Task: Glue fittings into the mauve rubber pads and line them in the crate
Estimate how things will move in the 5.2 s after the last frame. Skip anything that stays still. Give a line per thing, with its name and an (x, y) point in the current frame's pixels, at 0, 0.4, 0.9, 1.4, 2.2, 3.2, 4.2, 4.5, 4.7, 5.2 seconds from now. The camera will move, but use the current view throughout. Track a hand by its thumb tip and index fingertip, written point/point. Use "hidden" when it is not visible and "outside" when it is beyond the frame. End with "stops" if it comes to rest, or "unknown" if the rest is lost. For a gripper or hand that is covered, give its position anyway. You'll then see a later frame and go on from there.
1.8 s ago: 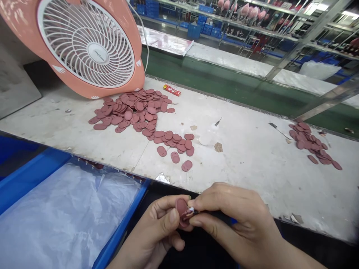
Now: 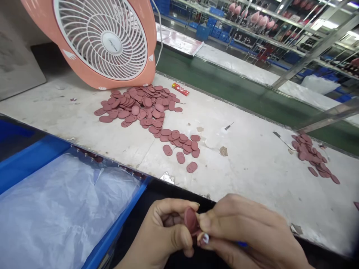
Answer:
mauve rubber pad with metal fitting: (194, 224) (192, 214) (192, 202) (191, 197) (191, 197) (184, 193) (181, 190) (156, 187) (125, 178) (92, 164)
left hand: (199, 235)/(196, 209) (192, 219)/(194, 201) (191, 200)/(194, 194) (190, 195)/(191, 193) (191, 195)/(192, 193) (180, 195)/(186, 184) (171, 208)/(169, 197) (152, 196)/(151, 198) (117, 181)/(120, 181) (97, 165)/(94, 165)
right hand: (205, 244)/(199, 239) (204, 228)/(203, 225) (199, 210)/(198, 204) (198, 209)/(198, 202) (198, 209)/(199, 202) (210, 213)/(209, 177) (186, 199)/(183, 193) (158, 203)/(151, 191) (168, 211)/(154, 212) (200, 188)/(198, 186)

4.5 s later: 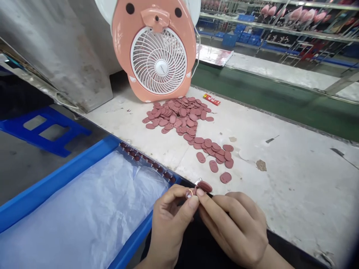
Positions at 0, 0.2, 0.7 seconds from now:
mauve rubber pad with metal fitting: (201, 188) (169, 176) (134, 161)
left hand: (198, 196)/(196, 198) (164, 178)/(164, 178) (137, 162)/(135, 162)
right hand: (202, 204)/(200, 191) (211, 214)/(203, 210) (237, 199)/(236, 196)

